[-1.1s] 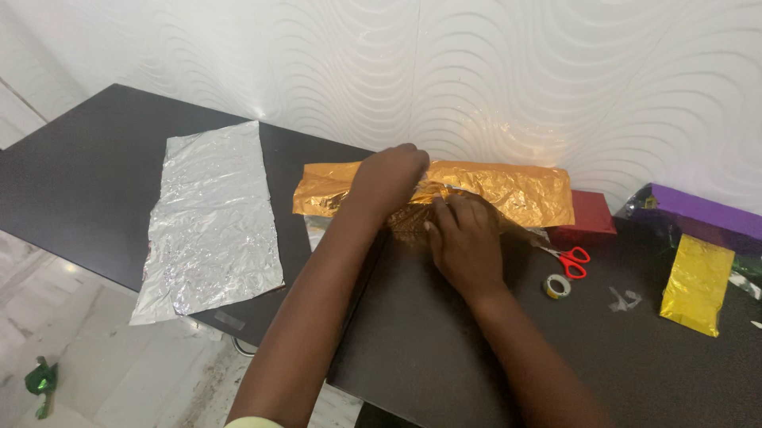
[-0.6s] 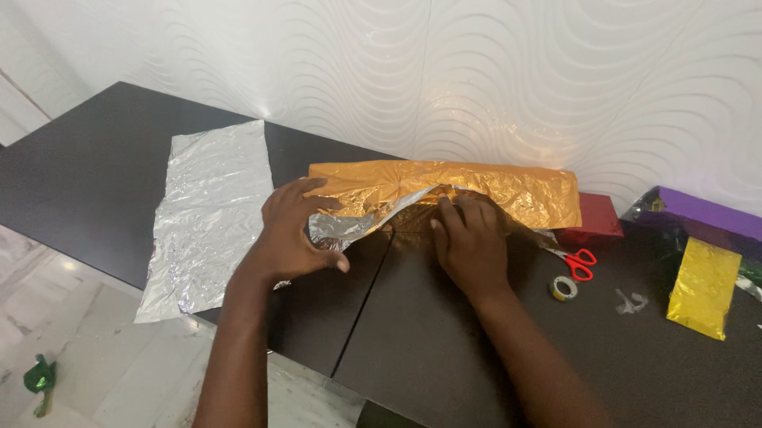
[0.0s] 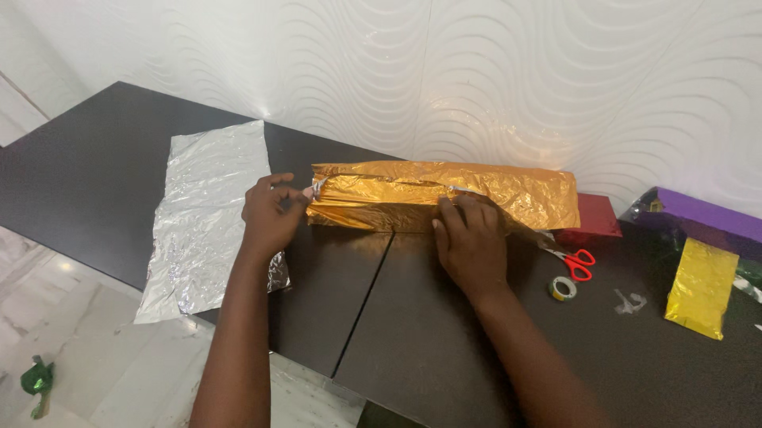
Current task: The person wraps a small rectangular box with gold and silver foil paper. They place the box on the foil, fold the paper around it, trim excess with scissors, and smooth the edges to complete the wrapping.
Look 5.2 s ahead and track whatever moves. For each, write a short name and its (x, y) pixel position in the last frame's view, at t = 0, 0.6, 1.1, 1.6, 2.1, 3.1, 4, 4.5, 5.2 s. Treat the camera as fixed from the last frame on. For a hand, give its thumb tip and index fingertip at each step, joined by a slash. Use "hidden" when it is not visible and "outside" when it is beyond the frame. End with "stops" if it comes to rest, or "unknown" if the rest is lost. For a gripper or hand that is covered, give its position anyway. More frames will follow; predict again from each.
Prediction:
box wrapped in gold foil paper: (441, 197) (440, 199) (436, 198) (438, 197) (427, 193) (429, 195) (431, 195) (426, 193) (424, 200)
left hand: (311, 195)/(303, 203) (317, 188)/(303, 201) (436, 217)/(439, 201) (429, 213)/(433, 198) (422, 202)/(421, 192) (423, 201)/(421, 194) (425, 191)/(420, 174) (422, 186)/(407, 171) (434, 191)/(408, 170)
right hand: (437, 223)/(442, 199) (438, 222)/(443, 198) (438, 223)/(442, 198) (454, 220)/(466, 190) (532, 215)/(535, 208) (562, 199)/(584, 185) (438, 240)/(443, 201) (442, 234)/(448, 200) (532, 274)/(555, 271)

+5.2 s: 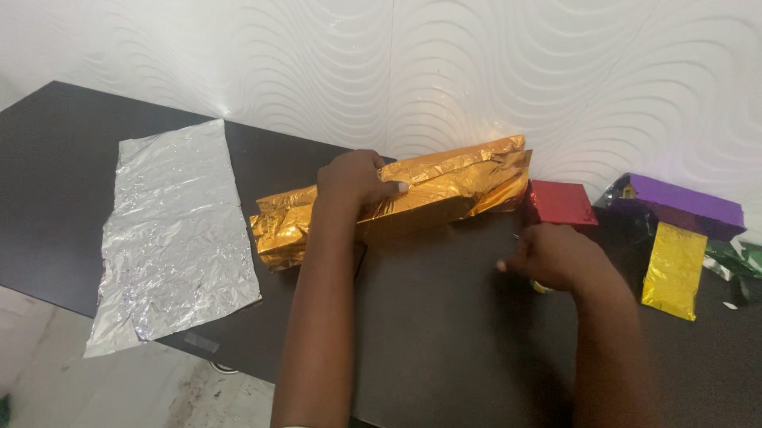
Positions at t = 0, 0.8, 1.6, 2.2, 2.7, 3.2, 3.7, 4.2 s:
box wrapped in gold foil paper: (395, 200) (388, 231) (412, 234) (428, 229) (444, 231) (439, 231) (439, 225) (437, 223)
left hand: (405, 191)/(377, 170) (389, 211)/(327, 172) (404, 212)/(321, 184) (428, 226)/(422, 211) (462, 254)/(444, 216) (428, 195)/(428, 195) (414, 191)/(428, 169) (421, 190)/(424, 179)
right hand: (506, 269)/(527, 265) (493, 223)/(490, 212) (409, 271)/(418, 219) (447, 266)/(452, 204) (467, 220)/(468, 195) (463, 221)/(460, 211) (452, 224)/(446, 213) (452, 227)/(446, 216)

